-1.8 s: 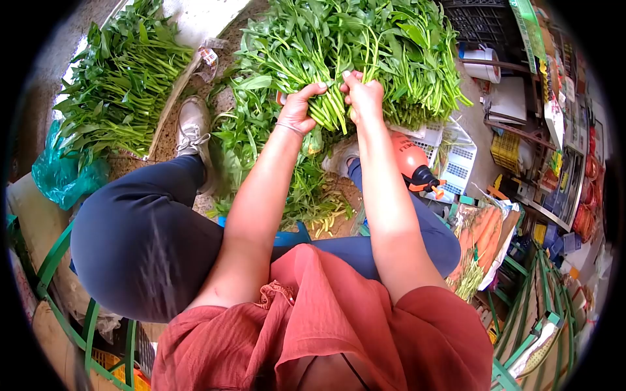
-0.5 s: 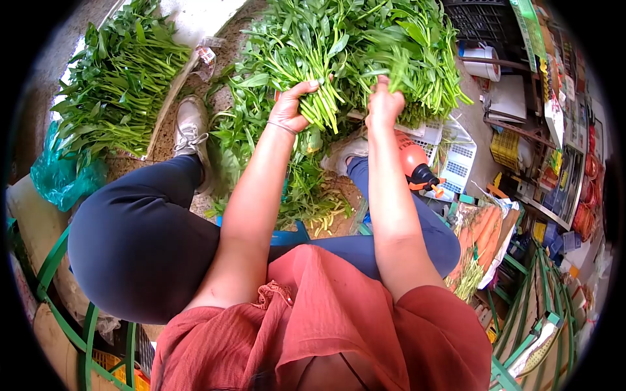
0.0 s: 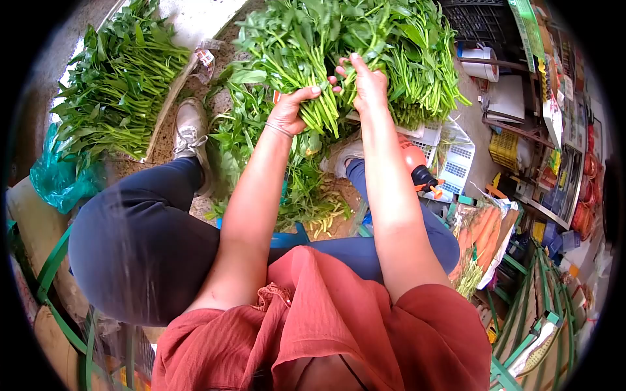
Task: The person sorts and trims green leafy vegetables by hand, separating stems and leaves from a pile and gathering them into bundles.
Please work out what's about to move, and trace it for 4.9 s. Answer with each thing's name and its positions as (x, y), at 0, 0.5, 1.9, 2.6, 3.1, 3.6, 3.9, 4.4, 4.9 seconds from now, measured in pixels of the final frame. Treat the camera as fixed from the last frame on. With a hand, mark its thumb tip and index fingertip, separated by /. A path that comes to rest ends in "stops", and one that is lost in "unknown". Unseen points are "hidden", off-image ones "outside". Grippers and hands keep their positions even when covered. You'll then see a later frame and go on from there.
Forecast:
bunch of leafy green stems: (301, 70) (288, 75) (281, 79) (289, 83) (264, 75) (292, 74) (276, 73) (282, 78) (285, 79)
left hand: (319, 90)/(330, 79) (298, 95)/(309, 88) (287, 94)/(305, 80) (291, 98)/(313, 83) (257, 86)/(281, 64) (289, 78)/(308, 71) (276, 80)/(297, 68) (284, 83)/(309, 77) (283, 83)/(304, 75)
right hand: (355, 54)/(349, 59) (292, 66)/(316, 66) (354, 70)/(347, 70) (346, 70)/(358, 61) (358, 55)/(358, 55) (331, 84)/(328, 86) (360, 81)/(360, 79) (333, 79)/(329, 80) (341, 82)/(335, 74)

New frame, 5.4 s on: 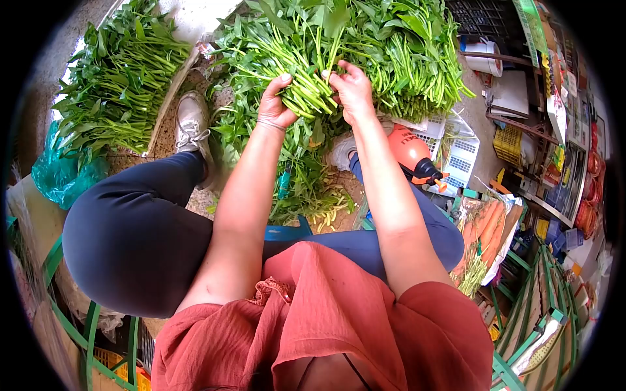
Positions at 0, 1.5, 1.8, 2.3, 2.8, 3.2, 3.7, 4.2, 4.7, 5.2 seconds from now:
bunch of leafy green stems: (291, 70) (272, 69) (277, 72) (257, 65) (267, 65) (264, 62) (256, 62) (252, 62) (257, 63) (258, 70)
left hand: (285, 74)/(310, 69) (256, 77)/(284, 56) (260, 79)/(289, 59) (240, 75)/(265, 50) (264, 75)/(279, 63) (260, 71)/(278, 60) (245, 76)/(271, 52) (239, 77)/(261, 52) (245, 79)/(269, 54) (243, 80)/(277, 54)
right hand: (327, 72)/(336, 62) (351, 86)/(341, 97) (321, 59)/(333, 63) (361, 42)/(360, 45) (301, 61)/(296, 64) (294, 60)/(292, 59) (347, 2)/outside (365, 42)/(366, 36) (374, 24)/(377, 23) (300, 58)/(297, 77)

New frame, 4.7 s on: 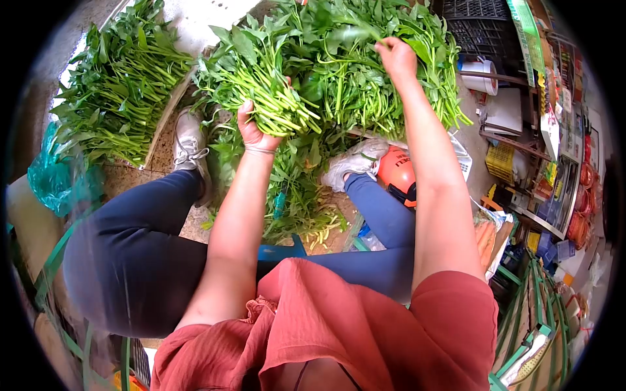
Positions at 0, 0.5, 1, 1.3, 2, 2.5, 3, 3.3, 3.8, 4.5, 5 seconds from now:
bunch of leafy green stems: (259, 86) (261, 94) (281, 112) (288, 110) (248, 49) (225, 66) (253, 55) (261, 94) (292, 125) (264, 137) (264, 137)
small knife with teal handle: (280, 201) (280, 201) (280, 201) (280, 201) (280, 201) (280, 201) (280, 201) (280, 201) (280, 201) (280, 201) (293, 199)
left hand: (247, 102)/(271, 77) (245, 104)/(279, 78) (275, 127)/(291, 119) (288, 145)/(293, 136) (242, 107)/(232, 88) (234, 103)/(233, 95) (264, 103)/(267, 84) (270, 115)/(283, 112) (291, 153)/(309, 135) (286, 134)/(304, 111) (304, 122)/(307, 116)
right hand: (376, 47)/(379, 46) (302, 84)/(298, 102) (303, 127)/(306, 124) (303, 142)/(302, 121) (248, 107)/(254, 89) (250, 96)/(251, 86) (269, 88)/(257, 78) (279, 86)/(268, 94) (316, 107)/(310, 113) (286, 202)/(298, 202) (289, 203)/(291, 202)

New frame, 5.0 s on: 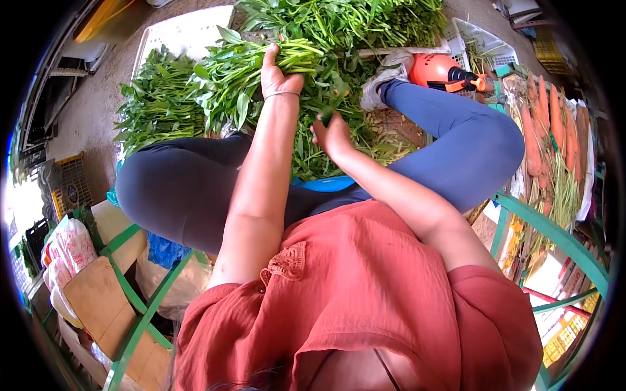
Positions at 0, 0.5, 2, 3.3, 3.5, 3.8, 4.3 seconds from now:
bunch of leafy green stems: (254, 68) (265, 73) (269, 62) (269, 72) (259, 58) (268, 48) (267, 47)
small knife with teal handle: (322, 117) (314, 95) (326, 77) (327, 106) (327, 109) (324, 117) (324, 117)
left hand: (273, 43)/(278, 41) (291, 52)/(296, 51) (295, 60)/(304, 47) (276, 61)/(285, 50) (284, 58)/(296, 44) (304, 62)/(307, 54) (297, 61)/(300, 58)
right hand: (314, 118)/(320, 120) (309, 98)/(313, 100) (319, 94)/(335, 66) (325, 99)/(333, 96) (327, 120)/(338, 119) (321, 37)/(330, 35) (300, 44)/(302, 41)

